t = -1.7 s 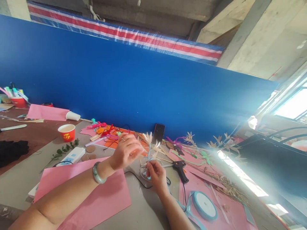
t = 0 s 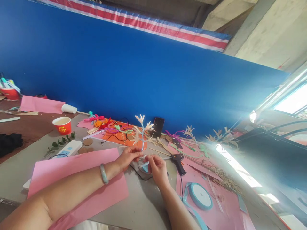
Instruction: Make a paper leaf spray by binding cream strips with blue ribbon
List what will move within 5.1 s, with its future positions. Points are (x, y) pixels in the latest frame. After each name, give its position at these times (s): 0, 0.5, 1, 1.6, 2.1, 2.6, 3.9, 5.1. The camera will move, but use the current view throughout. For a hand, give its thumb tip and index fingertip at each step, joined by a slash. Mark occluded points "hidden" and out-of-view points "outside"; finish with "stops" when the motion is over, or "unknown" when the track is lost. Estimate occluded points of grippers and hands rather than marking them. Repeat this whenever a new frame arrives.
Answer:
cream paper leaf spray with blue stem: (143, 135) (143, 135) (148, 139) (147, 138) (152, 144) (153, 143) (160, 143) (153, 145)
left hand: (144, 153)/(143, 152) (144, 154)/(141, 154) (144, 156)/(141, 155) (145, 156)/(141, 156) (147, 162)/(143, 163) (147, 162)/(145, 164) (132, 134)/(133, 143) (146, 153)/(147, 148)

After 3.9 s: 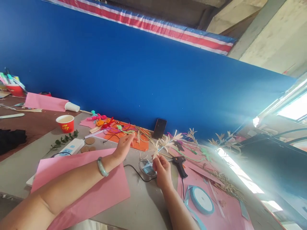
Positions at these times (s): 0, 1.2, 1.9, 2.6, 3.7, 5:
cream paper leaf spray with blue stem: (163, 145) (155, 147) (150, 147) (155, 146) (160, 145) (154, 147)
left hand: (135, 135)/(136, 144) (149, 155)/(149, 150) (148, 152)/(146, 154) (147, 146)/(145, 152) (144, 142)/(141, 150) (147, 148)/(146, 153)
right hand: (155, 155)/(154, 162) (148, 159)/(148, 165) (145, 162)/(148, 168) (148, 159)/(149, 166) (152, 156)/(151, 162) (148, 159)/(149, 166)

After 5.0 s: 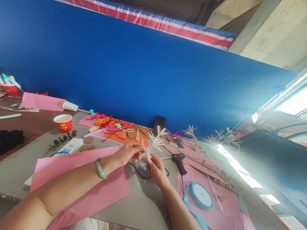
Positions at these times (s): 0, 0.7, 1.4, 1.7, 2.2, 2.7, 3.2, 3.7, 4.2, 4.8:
cream paper leaf spray with blue stem: (153, 145) (159, 143) (157, 146) (157, 146) (157, 146) (154, 147) (151, 146) (151, 145) stops
left hand: (146, 146)/(146, 151) (140, 137)/(138, 141) (147, 153)/(147, 149) (147, 150)/(148, 148) (145, 145)/(147, 147) (142, 139)/(145, 144) (142, 141)/(145, 143) (142, 140)/(142, 147) (144, 145)/(144, 138) (144, 148)/(145, 144)

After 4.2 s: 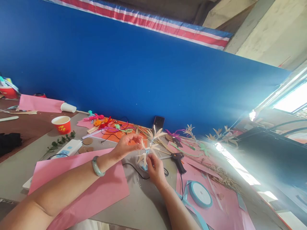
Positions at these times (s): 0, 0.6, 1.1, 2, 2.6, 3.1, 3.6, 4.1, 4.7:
cream paper leaf spray with blue stem: (151, 144) (149, 143) (148, 144) (146, 145) (152, 142) (157, 140) (160, 142) (158, 141) (146, 137)
left hand: (143, 145)/(142, 139) (143, 148)/(144, 144) (144, 151)/(146, 147) (142, 141)/(142, 144) (132, 138)/(133, 140) (139, 141)/(141, 140) (145, 154)/(144, 155) (147, 157)/(145, 161) (146, 158)/(141, 161)
right hand: (146, 157)/(147, 162) (146, 156)/(147, 162) (146, 157)/(146, 162) (145, 158)/(145, 163) (148, 155)/(148, 161) (153, 152)/(152, 156) (153, 153)/(152, 158) (152, 153)/(152, 158) (148, 156)/(145, 157)

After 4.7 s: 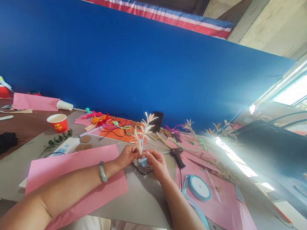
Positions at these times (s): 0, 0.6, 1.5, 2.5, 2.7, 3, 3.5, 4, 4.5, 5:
cream paper leaf spray with blue stem: (144, 133) (146, 138) (142, 133) (145, 139) (146, 141) (146, 141) (147, 143) (146, 143) (145, 143) (142, 138)
right hand: (147, 152)/(143, 153) (146, 152)/(147, 156) (156, 148)/(154, 158) (153, 152)/(153, 149) (151, 151)/(151, 153) (150, 152)/(150, 152) (156, 150)/(155, 154) (154, 152)/(153, 152) (164, 151)/(161, 150) (167, 149)/(162, 149)

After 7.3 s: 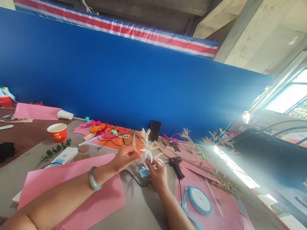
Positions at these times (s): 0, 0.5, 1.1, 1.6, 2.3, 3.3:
cream paper leaf spray with blue stem: (148, 148) (146, 149) (145, 151) (144, 154) (145, 151) (160, 143)
left hand: (142, 156)/(140, 160) (138, 147)/(136, 154) (137, 149)/(136, 153) (141, 155)/(141, 157) (139, 147)/(137, 152) (132, 145)/(134, 149)
right hand: (147, 160)/(145, 163) (147, 161)/(146, 163) (147, 162)/(145, 165) (146, 162)/(144, 167) (147, 162)/(146, 169) (153, 155)/(151, 154)

